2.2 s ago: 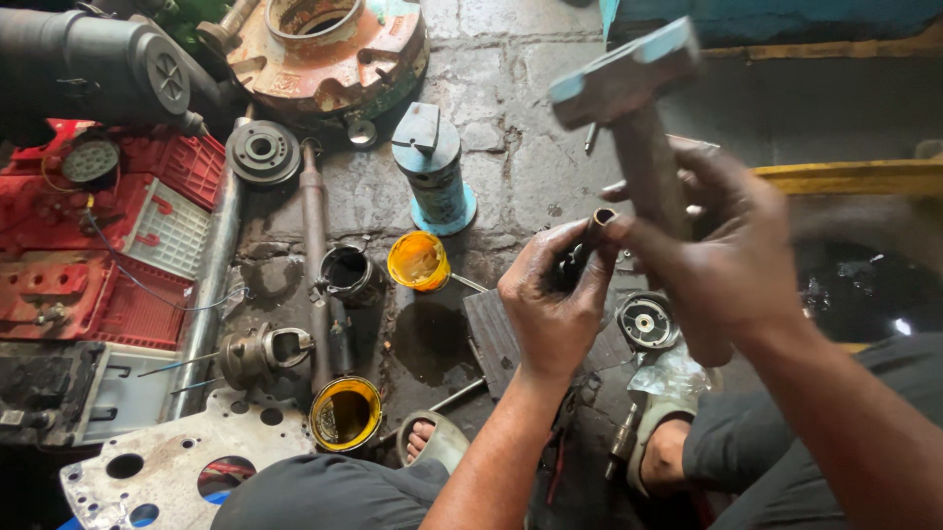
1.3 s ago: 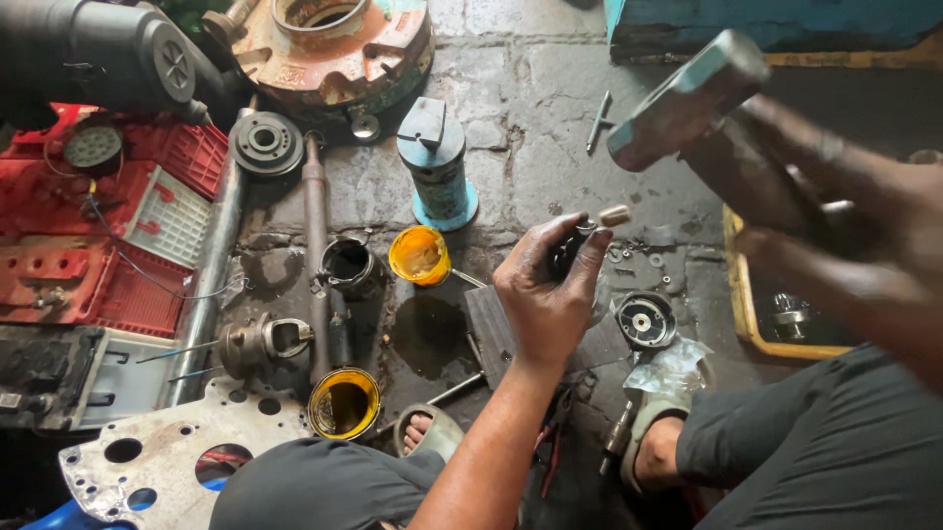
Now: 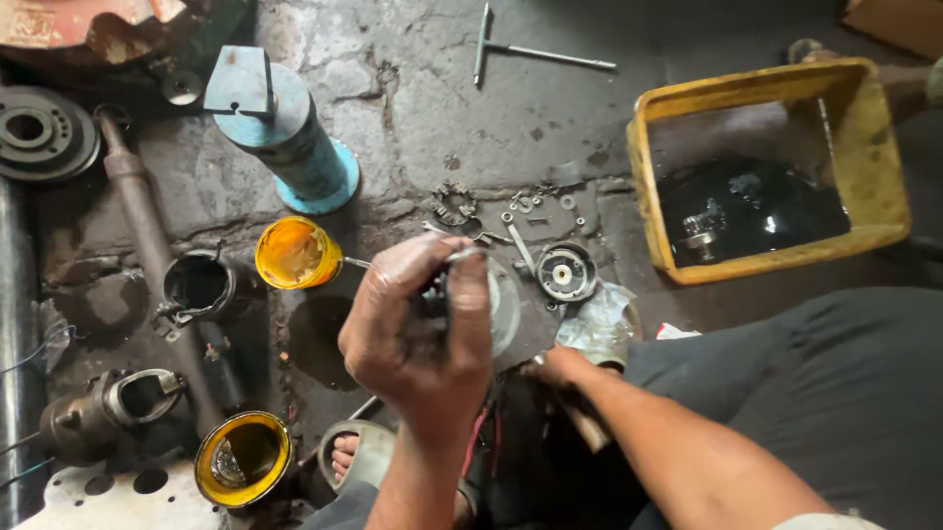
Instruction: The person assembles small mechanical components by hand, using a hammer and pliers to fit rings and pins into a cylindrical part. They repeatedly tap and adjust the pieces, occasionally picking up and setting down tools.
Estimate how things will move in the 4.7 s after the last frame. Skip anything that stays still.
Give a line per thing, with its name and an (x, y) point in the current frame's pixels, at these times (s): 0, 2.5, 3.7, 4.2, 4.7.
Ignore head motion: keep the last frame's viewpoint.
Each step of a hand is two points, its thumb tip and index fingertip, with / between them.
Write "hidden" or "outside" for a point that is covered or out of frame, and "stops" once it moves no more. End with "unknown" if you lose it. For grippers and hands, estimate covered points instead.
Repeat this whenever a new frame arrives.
wooden-handled hammer: (575, 409) hidden (509, 453) stops
small brass sleeve: hidden hidden (511, 316) (515, 280) hidden
starter motor housing with pinion shaft: (479, 302) hidden (459, 311) (439, 336) (453, 335)
left hand: (464, 255)/(445, 247) (471, 296)/(461, 289) (428, 235)/(424, 225) (411, 254)/(402, 249) (445, 260)/(425, 244)
right hand: (524, 375)/(530, 361) (553, 210)/(583, 182) (510, 314)/(518, 290) (546, 302)/(515, 267) (459, 281)/(441, 255)

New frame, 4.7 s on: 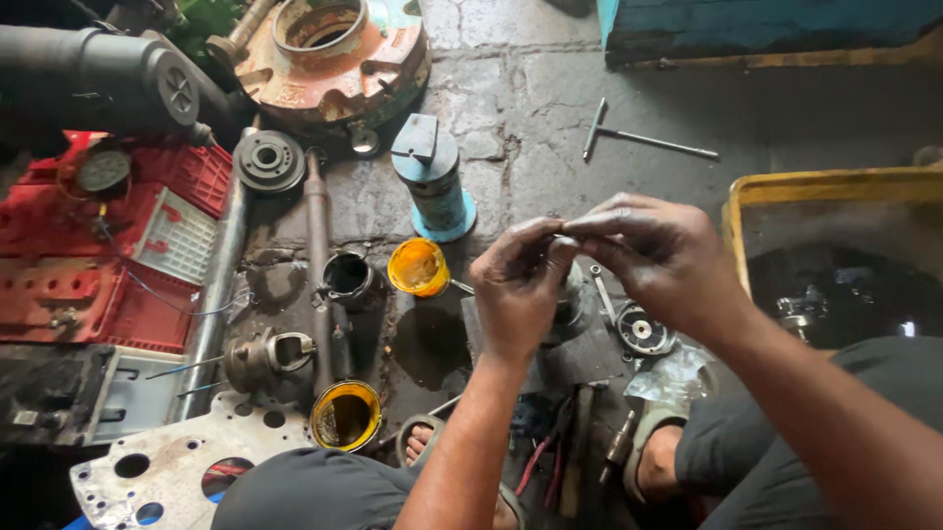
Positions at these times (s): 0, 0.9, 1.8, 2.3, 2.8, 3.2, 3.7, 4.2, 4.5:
small brass sleeve: hidden hidden (601, 211) (567, 221) (569, 222) (571, 223) (572, 224) (563, 218) (566, 218)
right hand: (580, 252)/(572, 229) (633, 229)/(610, 191) (616, 212)/(606, 191) (583, 224)/(572, 212) (585, 230)/(571, 218) (591, 231)/(569, 219) (650, 207)/(620, 165) (603, 395)/(617, 396) (561, 399)/(584, 414)

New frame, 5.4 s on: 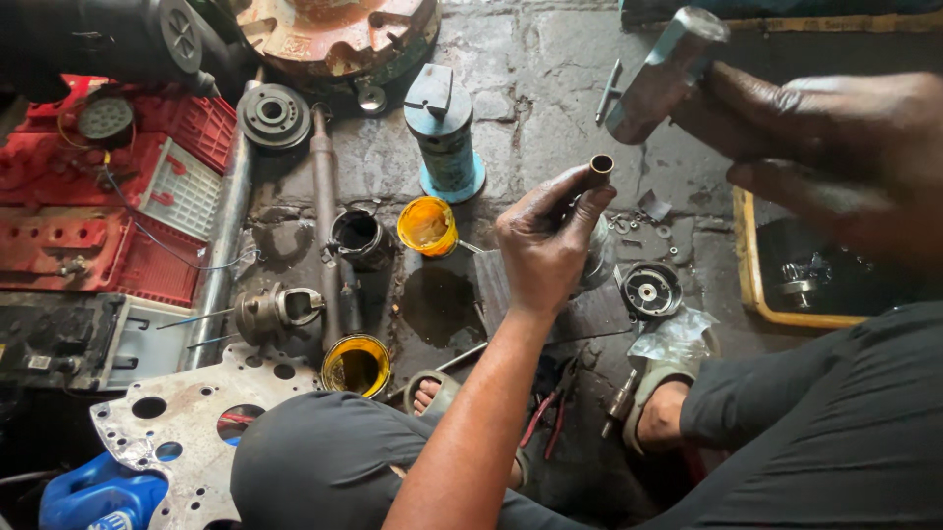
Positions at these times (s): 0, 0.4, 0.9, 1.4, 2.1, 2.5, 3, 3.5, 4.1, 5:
wooden-handled hammer: (704, 115) (721, 89) (752, 69) (723, 38) outside (716, 25) (648, 306) (606, 348) (608, 334) (608, 334)
small brass sleeve: (601, 166) (599, 165) (602, 165) (600, 169) (627, 173) (642, 175) hidden hidden hidden hidden
starter motor housing with pinion shaft: (592, 250) (594, 248) (592, 246) (594, 249) (597, 241) (607, 231) (596, 239) (596, 242) (586, 240) (597, 242)
left hand: (606, 193)/(594, 166) (604, 193)/(593, 167) (602, 192)/(593, 168) (603, 196)/(594, 170) (608, 191)/(598, 168) (624, 192)/(612, 170) (599, 185)/(589, 165) (597, 187)/(584, 166) (583, 186)/(575, 165) (599, 192)/(588, 169)
right hand: (737, 172)/(713, 81) (762, 174)/(765, 73) (778, 127)/(708, 146) (730, 94)/(722, 72) (609, 169)/(618, 167) (645, 183)/(649, 175) (608, 291)/(615, 288) (588, 297)/(620, 303) (612, 239)/(609, 241) (645, 204)/(643, 181)

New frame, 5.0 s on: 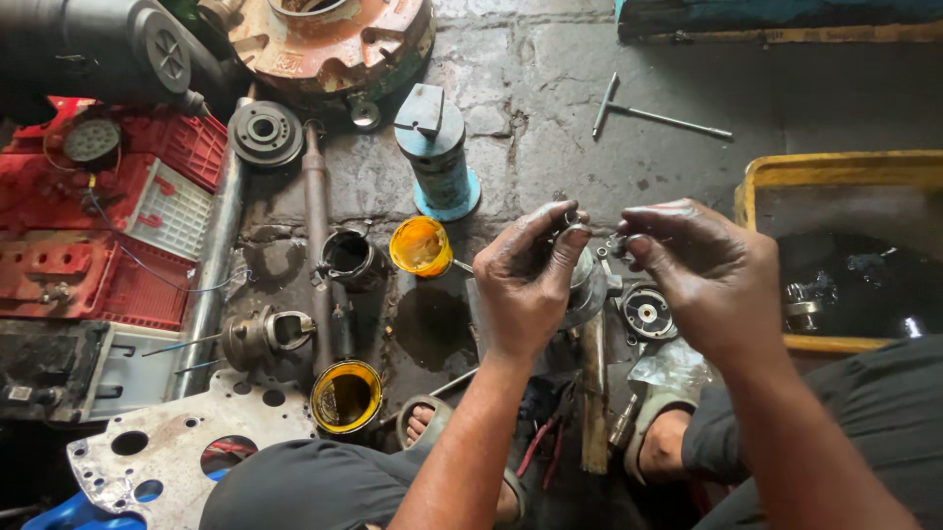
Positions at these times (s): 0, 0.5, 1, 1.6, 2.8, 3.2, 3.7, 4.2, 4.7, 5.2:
red-handled pliers: (553, 427) (553, 427) (553, 427) (553, 427) (553, 427) (545, 433) (631, 412) outside (638, 126) (658, 105)
starter motor housing with pinion shaft: (579, 286) (581, 279) (585, 291) (587, 289) (579, 278) (572, 268) (562, 271) (560, 266) (573, 271) (585, 275)
small steel snap ring: (619, 238) (576, 218) (583, 224) (576, 231) (564, 197) (565, 193) (565, 188) (566, 184) (585, 197) (617, 219)
left hand: (581, 233)/(570, 207) (575, 232)/(569, 206) (585, 238)/(579, 209) (580, 241)/(571, 211) (547, 201)/(548, 189) (537, 193)/(537, 197) (516, 183)/(527, 192) (551, 189)/(548, 192) (579, 206)/(576, 208) (607, 230)/(606, 230)
right hand: (631, 246)/(629, 221) (688, 229)/(695, 175) (604, 256)/(600, 220) (593, 254)/(587, 213) (558, 424)/(573, 418) (535, 428)/(552, 431) (607, 419)/(616, 420) (922, 272)/outside (603, 225)/(606, 210) (641, 218)/(640, 220)

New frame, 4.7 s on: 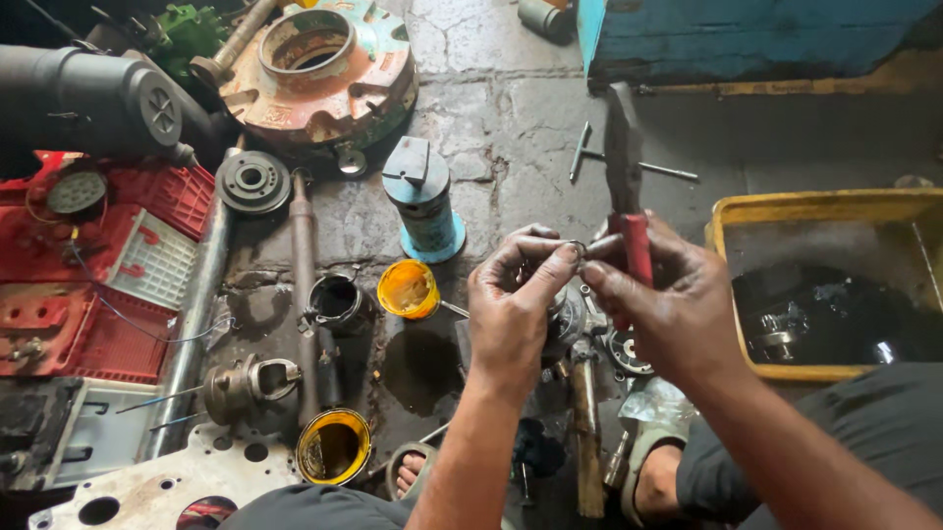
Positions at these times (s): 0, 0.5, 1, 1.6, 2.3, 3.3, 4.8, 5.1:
red-handled pliers: (629, 213) (645, 195) (655, 199) (667, 292) (660, 299) (599, 307) (605, 279) (620, 271)
starter motor housing with pinion shaft: (567, 317) (578, 320) (581, 320) (579, 341) (571, 342) (563, 337) (562, 330) (570, 333)
small steel snap ring: (575, 250) (604, 269) (599, 265) (618, 284) (613, 292) (602, 262) (578, 274) (588, 271)
left hand: (570, 259)/(567, 261) (596, 279)/(594, 279) (597, 278)/(597, 274) (611, 299)/(619, 298) (603, 302)/(604, 309) (595, 300)/(594, 266) (565, 282)/(575, 266) (577, 289)/(590, 277)
right hand: (591, 275)/(593, 262) (624, 268)/(623, 270) (620, 273)/(613, 262) (696, 335)/(665, 308) (695, 334)/(681, 329) (647, 380)/(635, 370) (670, 415)/(625, 390) (674, 418)/(623, 390)

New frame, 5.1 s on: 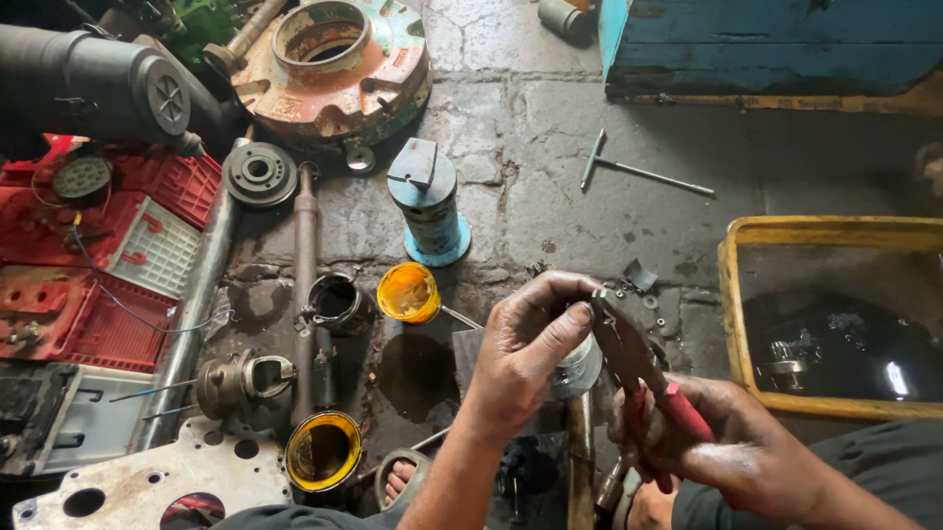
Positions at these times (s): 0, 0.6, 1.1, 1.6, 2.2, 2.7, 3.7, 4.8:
red-handled pliers: (648, 383) (648, 383) (640, 383) (641, 390) (653, 395) (648, 388) (681, 347) (674, 356)
starter motor housing with pinion shaft: (575, 364) (579, 371) (571, 369) (574, 370) (574, 377) (573, 373) (567, 382) (569, 385)
small steel snap ring: (598, 296) (592, 302) (586, 307) (590, 314) hidden hidden hidden hidden
left hand: (586, 315)/(600, 302) (608, 334)/(615, 315) (588, 326)/(607, 301) (597, 330)/(613, 303) (622, 361)/(626, 332) (597, 329)/(600, 318) (602, 335)/(598, 335) (605, 337)/(608, 337)
right hand: (684, 460)/(629, 422) (664, 447)/(622, 396) (672, 455)/(623, 402) (649, 450)/(621, 388) (655, 427)/(630, 395) (646, 425)/(634, 385) (687, 378)/(657, 325) (694, 370)/(675, 332)

